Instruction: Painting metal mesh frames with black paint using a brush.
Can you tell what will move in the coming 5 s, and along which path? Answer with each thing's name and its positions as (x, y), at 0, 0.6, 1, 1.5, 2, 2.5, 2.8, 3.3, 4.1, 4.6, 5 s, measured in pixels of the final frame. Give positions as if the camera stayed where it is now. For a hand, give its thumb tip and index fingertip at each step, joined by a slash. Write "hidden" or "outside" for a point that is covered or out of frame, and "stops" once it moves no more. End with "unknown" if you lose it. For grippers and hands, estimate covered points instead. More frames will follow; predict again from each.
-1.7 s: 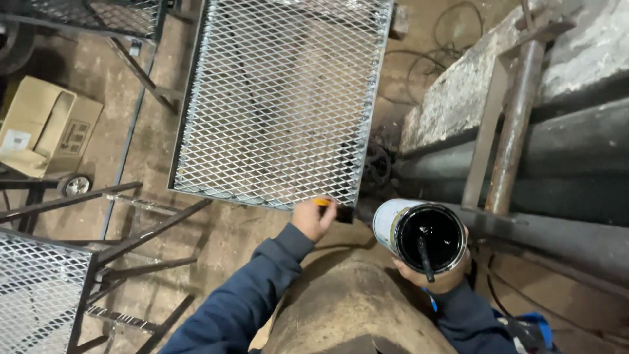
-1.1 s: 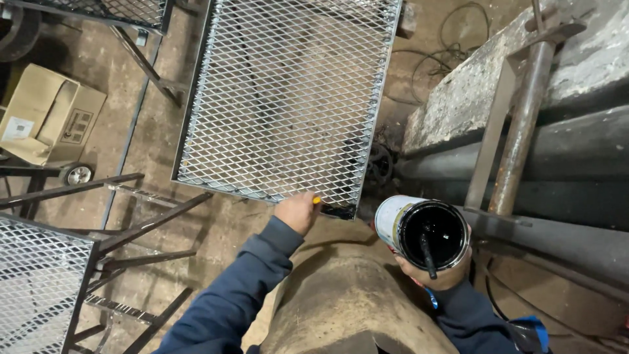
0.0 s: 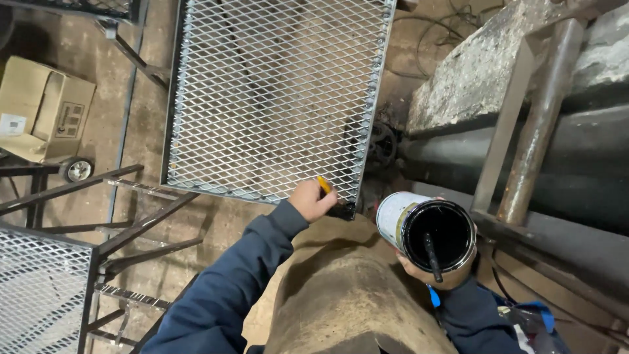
yellow-handled paintbrush: (330, 195) (298, 182) (374, 259) (378, 241) (374, 240) (372, 244) (369, 251) (245, 229) (290, 200) (298, 199) (296, 196)
open can of black paint: (429, 231) (419, 221) (393, 227) (390, 233) (388, 235) (388, 241) (385, 245) (368, 228) (387, 213) (391, 204) (385, 202)
left hand: (338, 196)/(333, 199) (301, 181)/(300, 184) (360, 281)/(372, 255) (375, 252)/(378, 230) (371, 248)/(374, 228) (369, 253)/(372, 234) (367, 260)/(368, 240) (213, 231)/(230, 226) (297, 194)/(287, 196) (303, 197)/(293, 198) (306, 195)/(295, 198)
right hand: (398, 251)/(428, 205) (392, 245)/(439, 197) (369, 235)/(411, 197) (365, 246)/(410, 203) (364, 249)/(406, 206) (362, 254)/(407, 210) (360, 257)/(405, 215) (346, 249)/(396, 204) (368, 235)/(402, 182) (374, 231)/(403, 175) (372, 232)/(399, 174)

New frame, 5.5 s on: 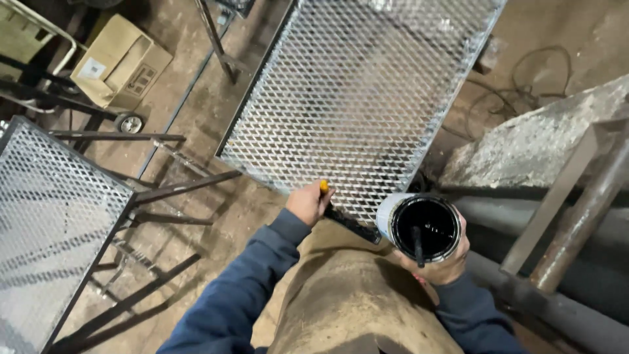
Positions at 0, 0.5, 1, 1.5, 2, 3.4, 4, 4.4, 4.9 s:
yellow-handled paintbrush: (324, 193) (318, 191) (311, 191) (308, 203) (334, 224) (357, 210) (366, 202) (349, 189) (387, 145)
open can of black paint: (420, 227) (412, 218) (409, 217) (414, 217) (419, 221) (420, 174) (387, 161) stops
left hand: (333, 190)/(323, 189) (326, 193)/(316, 192) (317, 192)/(311, 189) (314, 209)/(313, 206) (331, 235)/(335, 222) (361, 215)/(360, 208) (373, 202)/(363, 204) (357, 187)/(353, 188) (389, 151)/(389, 138)
right hand: (399, 244)/(438, 203) (389, 242)/(421, 203) (384, 234)/(421, 193) (390, 240)/(431, 195) (396, 246)/(431, 200) (402, 191)/(444, 150) (379, 175)/(409, 130) (419, 188)/(439, 171) (427, 233)/(432, 225)

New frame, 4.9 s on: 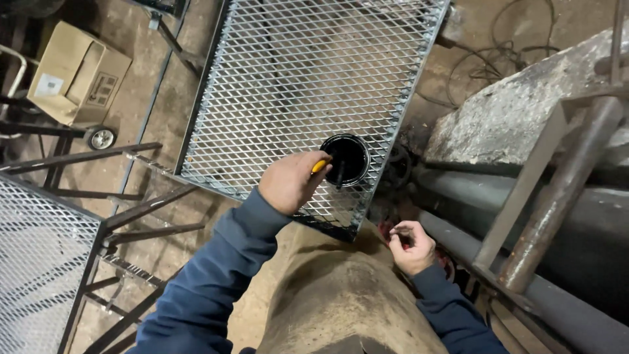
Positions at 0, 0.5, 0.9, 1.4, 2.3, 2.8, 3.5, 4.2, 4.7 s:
yellow-handled paintbrush: (325, 164) (331, 155) (331, 155) (331, 155) (252, 169) (225, 196) (214, 193) (237, 194) (246, 197)
left hand: (329, 170)/(327, 156) (335, 159)/(330, 148) (335, 160)/(330, 149) (335, 159)/(331, 149) (226, 167)/(235, 165) (230, 193)/(226, 189) (225, 185)/(216, 190) (245, 191)/(238, 193) (255, 188)/(247, 192)
right hand: (395, 234)/(399, 226) (397, 237)/(402, 227) (397, 237)/(401, 227) (397, 238)/(402, 228) (393, 245)/(399, 236) (401, 251)/(408, 240) (411, 247)/(416, 236) (411, 245)/(415, 234) (411, 240)/(415, 230)

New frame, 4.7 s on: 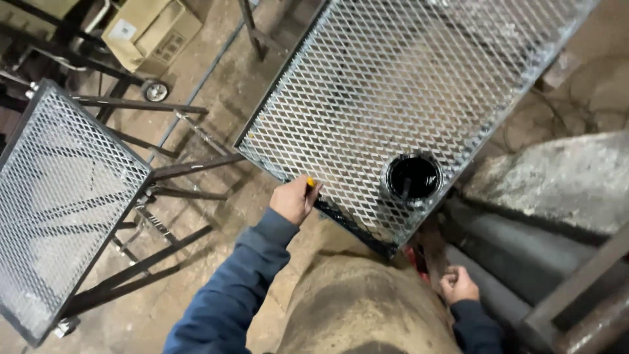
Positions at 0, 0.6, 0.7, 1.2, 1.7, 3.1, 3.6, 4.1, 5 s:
yellow-handled paintbrush: (310, 188) (311, 176) (306, 173) (288, 169) (313, 208) (345, 197) (355, 204) (350, 202) (315, 166)
left hand: (321, 182)/(312, 183) (322, 179)/(314, 176) (315, 172)/(304, 171) (296, 165)/(286, 165) (312, 210)/(314, 206) (349, 194)/(339, 197) (363, 207)/(351, 211) (361, 203)/(349, 208) (323, 167)/(313, 169)
right hand: (442, 276)/(449, 267) (440, 276)/(447, 268) (441, 277)/(448, 268) (441, 278)/(448, 270) (437, 275)/(444, 266) (440, 283)/(442, 279) stops

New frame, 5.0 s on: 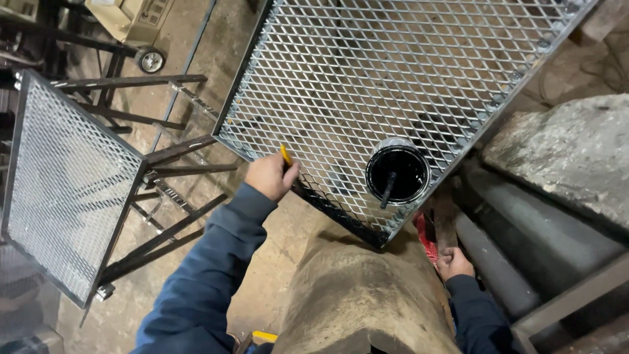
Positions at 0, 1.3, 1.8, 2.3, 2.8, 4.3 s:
yellow-handled paintbrush: (289, 164) (249, 150) (365, 213) (380, 185) (381, 180) (196, 183)
left hand: (297, 165)/(288, 166) (258, 149)/(249, 153) (365, 222)/(364, 208) (384, 192)/(384, 177) (386, 186)/(383, 173) (192, 187)/(195, 175)

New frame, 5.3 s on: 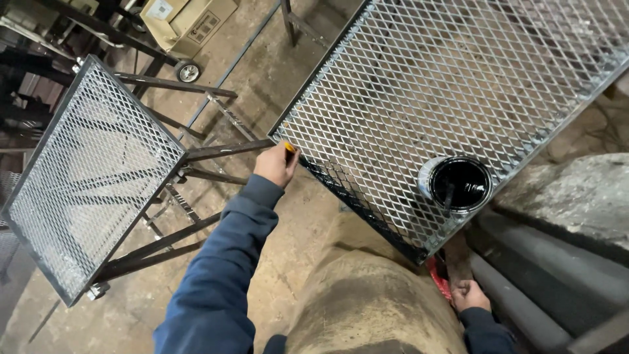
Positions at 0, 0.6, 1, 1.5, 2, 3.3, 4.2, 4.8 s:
yellow-handled paintbrush: (290, 152) (282, 145) (290, 151) (304, 151) (317, 173) (299, 148) (312, 130) (301, 132)
left hand: (297, 150)/(289, 148) (290, 143)/(281, 143) (300, 148)/(292, 145) (313, 151)/(303, 151) (317, 174)/(314, 168) (304, 153)/(304, 152) (316, 136)/(306, 133) (306, 133)/(300, 134)

